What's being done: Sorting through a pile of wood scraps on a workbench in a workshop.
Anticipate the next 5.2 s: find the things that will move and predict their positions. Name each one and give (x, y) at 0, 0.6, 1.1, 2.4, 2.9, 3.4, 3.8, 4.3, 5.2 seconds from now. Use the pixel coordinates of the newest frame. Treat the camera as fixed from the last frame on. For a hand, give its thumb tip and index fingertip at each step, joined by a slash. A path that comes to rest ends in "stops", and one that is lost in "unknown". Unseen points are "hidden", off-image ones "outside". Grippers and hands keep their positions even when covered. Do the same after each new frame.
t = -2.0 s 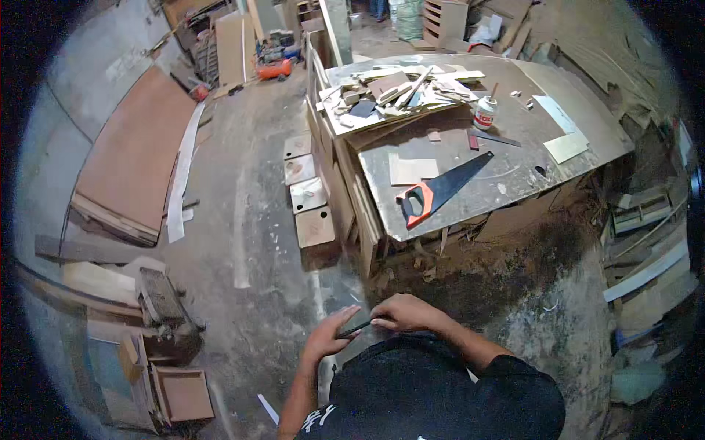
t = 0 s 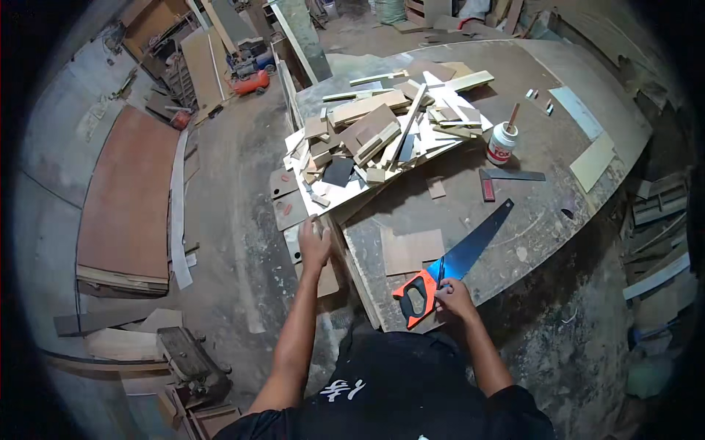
black pen: (441, 271) (436, 248) (430, 231) stops
bundle of pale wood strips: (319, 200) (319, 200) (320, 201) (435, 287) (436, 291) (428, 286) (418, 270) (423, 282) (403, 300)
left hand: (328, 231)/(318, 219) (318, 212)/(304, 205) (328, 211)/(313, 193) (379, 189)/(372, 165) (372, 190)/(361, 174) (376, 215)/(363, 188) (405, 220)/(402, 194) (370, 164)/(361, 159) (297, 164)/(292, 162)
right hand: (435, 293)/(438, 287) (431, 268)/(441, 252) (428, 268)/(445, 253) (443, 271)/(431, 269) (443, 275)/(432, 274) (433, 269)/(422, 268) (434, 253)/(418, 253) (439, 265)/(425, 265) (412, 287)/(410, 284)

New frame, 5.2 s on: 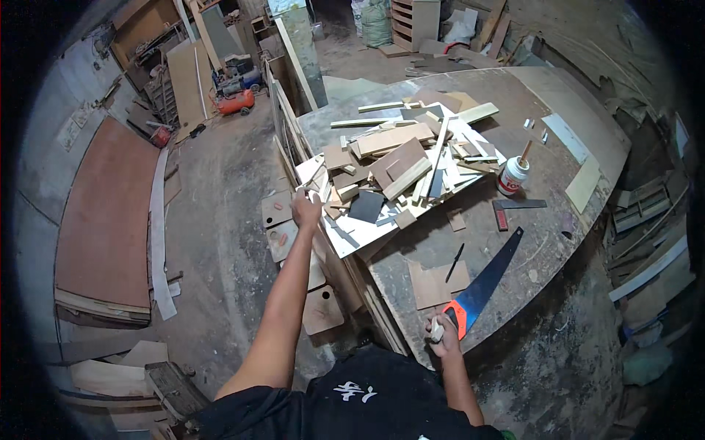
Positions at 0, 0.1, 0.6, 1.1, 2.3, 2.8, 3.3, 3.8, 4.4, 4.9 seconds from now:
bundle of pale wood strips: (436, 331) (437, 334) (432, 331) (430, 337) (426, 326) (443, 348) (437, 342) (429, 336) (434, 333) (439, 353)
handful of short wood offcuts: hidden hidden hidden hidden hidden hidden (317, 184) (324, 166) (334, 141) (338, 145)
brown rectangular board offcut: (337, 157) (337, 157) (337, 157) (337, 157) (337, 157) (337, 157) (337, 157) (347, 158) (348, 162) (350, 168)
left hand: (316, 195)/(309, 193) (323, 193)/(315, 192) (318, 182)/(312, 179) (315, 178)/(311, 177) (334, 215)/(331, 213) (325, 199)/(320, 197) (313, 193)/(310, 191) (346, 170)/(355, 167) (345, 140)/(346, 138) (333, 138)/(326, 145)
right hand: (439, 317)/(436, 315) (441, 320)/(437, 318) (437, 319)/(435, 317) (435, 325)/(433, 321) (428, 312)/(421, 312) (450, 335)/(443, 331) (446, 328)/(440, 327) (438, 323)/(430, 323) (442, 320)/(436, 318) (447, 338)/(440, 337)

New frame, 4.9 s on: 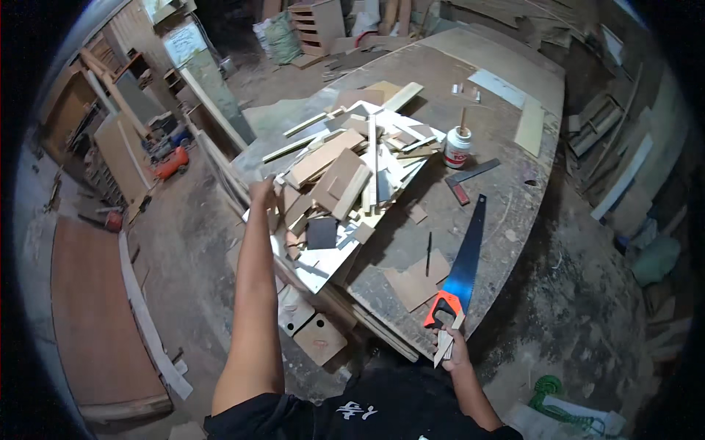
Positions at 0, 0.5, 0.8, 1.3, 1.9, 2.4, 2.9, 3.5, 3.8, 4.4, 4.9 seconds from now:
bundle of pale wood strips: (445, 343) (444, 353) (452, 342) (503, 324) (538, 289) (546, 233) (539, 184) (500, 154) (505, 149) stops
handful of short wood offcuts: (269, 180) (256, 175) (259, 219) (478, 340) (535, 291) (547, 232) (537, 187) (510, 206) hidden hidden hidden
left hand: (262, 175)/(257, 184) (267, 174)/(264, 184) (267, 218)/(267, 228) (492, 327)/(487, 324) (537, 274)/(538, 275) (548, 217)/(540, 219) (535, 168)/(522, 171) (501, 199)/(489, 201) (508, 230)/(497, 233) (541, 324)/(532, 330) (525, 379)/(514, 382)
right hand: (446, 327)/(440, 328) (451, 340)/(446, 339) (450, 335)/(450, 331) (501, 319)/(493, 312) (537, 281)/(533, 281) (538, 231)/(534, 231) (534, 179)/(528, 181) (495, 154)/(488, 147) (507, 129)/(499, 126) (535, 256)/(535, 256) (521, 302)/(518, 302)

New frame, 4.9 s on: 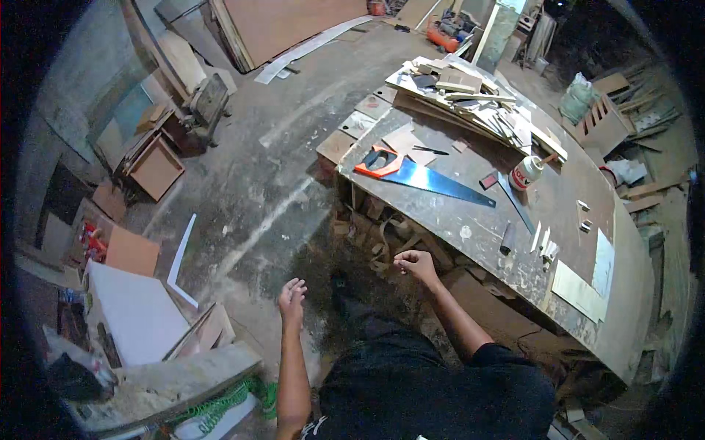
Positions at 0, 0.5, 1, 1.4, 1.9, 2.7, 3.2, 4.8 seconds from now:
left hand: (297, 286)/(295, 279) (240, 233)/(243, 235) (206, 163)/(209, 164) (254, 94)/(259, 94) (279, 71)/(279, 73) (338, 45)/(341, 47) (364, 45)/(367, 49) (374, 52)/(375, 56)
right hand: (396, 259)/(396, 259) (328, 191)/(332, 195) (308, 145)/(310, 145) (322, 134)/(328, 134) (333, 101)/(336, 101) (354, 95)/(359, 101) (421, 87)/(421, 93) (423, 79)/(416, 78)

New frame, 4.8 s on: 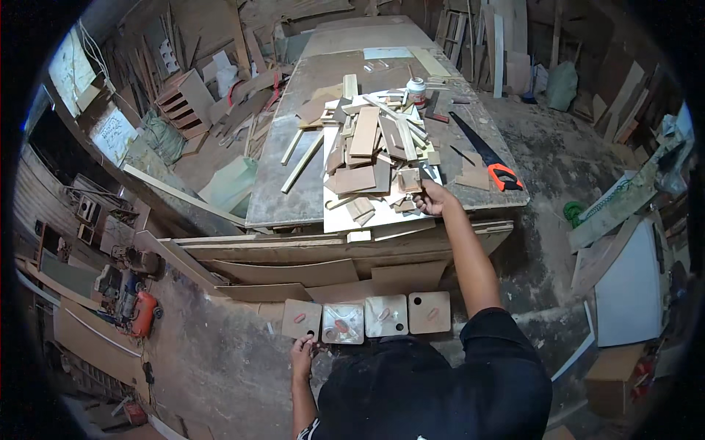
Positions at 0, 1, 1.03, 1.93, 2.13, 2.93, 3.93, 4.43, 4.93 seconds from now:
small rectangular plywood block: (405, 206) (405, 206) (405, 206) (405, 206) (406, 207) (406, 223) (348, 268) (347, 279) (342, 281)
small square brown plywood piece: hidden hidden hidden hidden hidden hidden (397, 194) (397, 194) (382, 211)
left hand: (309, 341)/(311, 337) (335, 296)/(338, 291) (335, 296)/(337, 291) (319, 312)/(321, 306) (323, 311)/(325, 306) (341, 306)/(341, 300) (354, 275)/(346, 270) (353, 286)/(346, 281) (346, 288)/(341, 284)
right hand: (412, 182)/(413, 192) (416, 194)/(415, 195) (416, 193)/(415, 195) (406, 206)/(415, 200) (404, 213)/(414, 206) (408, 233)/(414, 221) (396, 212)/(416, 196) (392, 209)/(411, 190) (381, 224)/(395, 211)

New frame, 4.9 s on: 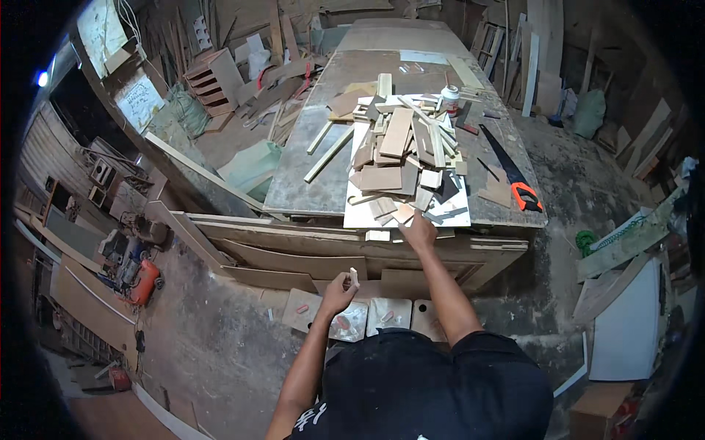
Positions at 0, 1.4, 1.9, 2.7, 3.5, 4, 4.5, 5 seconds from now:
small rectangular plywood block: (354, 277) (362, 275) (353, 280) (347, 283) (360, 300) (356, 360) (454, 373) (541, 341)
small square brown plywood piece: (404, 213) (399, 208) (399, 208) (391, 215) (401, 300) (435, 362) (470, 379) (550, 335)
left hand: (358, 285)/(352, 281) (366, 282)/(363, 274) (358, 287)/(355, 281) (350, 289)/(351, 286) (357, 300)/(369, 298) (348, 356)/(364, 354) (456, 370)/(461, 370) (542, 334)/(535, 343)
right hand: (401, 226)/(416, 215) (375, 230)/(387, 220) (379, 232)/(387, 214) (403, 211)/(401, 214) (405, 293)/(401, 289) (438, 352)/(435, 342) (462, 375)/(459, 364) (538, 335)/(536, 331)

